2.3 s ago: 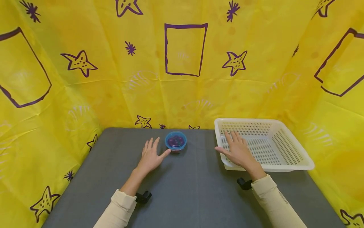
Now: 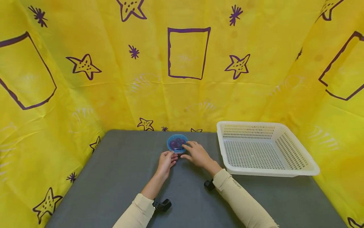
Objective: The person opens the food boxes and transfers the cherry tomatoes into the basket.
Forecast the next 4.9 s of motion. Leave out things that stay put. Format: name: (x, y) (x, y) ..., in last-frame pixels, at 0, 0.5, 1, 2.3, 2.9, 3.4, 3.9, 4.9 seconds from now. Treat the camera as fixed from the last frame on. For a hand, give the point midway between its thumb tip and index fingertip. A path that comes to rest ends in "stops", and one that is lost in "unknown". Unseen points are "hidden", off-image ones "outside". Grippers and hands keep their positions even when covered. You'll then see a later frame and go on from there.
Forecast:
right hand: (180, 152) (180, 152) (180, 152) (181, 149) (179, 147) (181, 147) (182, 148) (184, 145)

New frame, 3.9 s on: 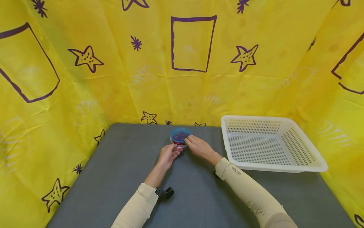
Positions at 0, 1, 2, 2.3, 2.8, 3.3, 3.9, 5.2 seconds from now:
blue plastic lid: (181, 135) (183, 135) (191, 143) (194, 148) (195, 160) (197, 169) (202, 175) (204, 178)
right hand: (185, 143) (187, 140) (195, 141) (198, 144) (199, 152) (199, 158) (204, 164) (208, 167)

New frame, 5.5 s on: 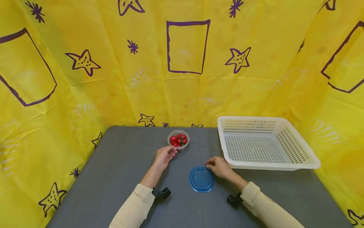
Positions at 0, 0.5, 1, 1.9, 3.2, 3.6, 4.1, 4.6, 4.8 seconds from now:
right hand: (205, 168) (204, 167) (200, 164) (194, 142) (176, 133) (171, 136) (168, 138) stops

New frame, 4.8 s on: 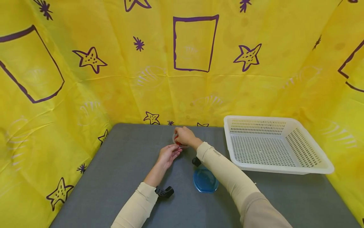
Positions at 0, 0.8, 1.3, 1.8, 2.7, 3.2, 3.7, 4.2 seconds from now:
red cherry tomato: (177, 136) (178, 135) (180, 133) (180, 133) (194, 123) (205, 114) (218, 109) (231, 113)
right hand: (173, 138) (174, 140) (175, 137) (176, 137) (190, 127) (202, 117) (216, 112) (228, 114)

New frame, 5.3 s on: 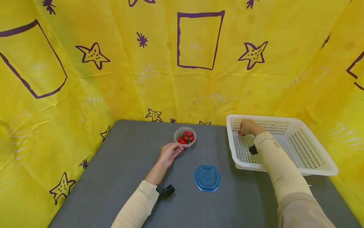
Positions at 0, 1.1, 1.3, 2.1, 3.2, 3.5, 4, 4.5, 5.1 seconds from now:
right hand: (240, 135) (241, 135) (241, 132) (238, 122) (211, 120) (203, 124) (191, 130) (183, 135) (179, 140)

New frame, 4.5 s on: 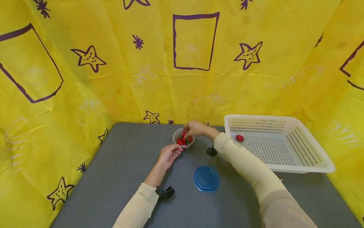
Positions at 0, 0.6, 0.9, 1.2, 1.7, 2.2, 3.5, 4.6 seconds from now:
red cherry tomato: (180, 142) (180, 142) (180, 142) (179, 140) (179, 139) (181, 136) (184, 131) (210, 118)
right hand: (181, 136) (177, 141) (177, 143) (176, 143) (175, 144) (176, 143) (179, 135) (207, 119)

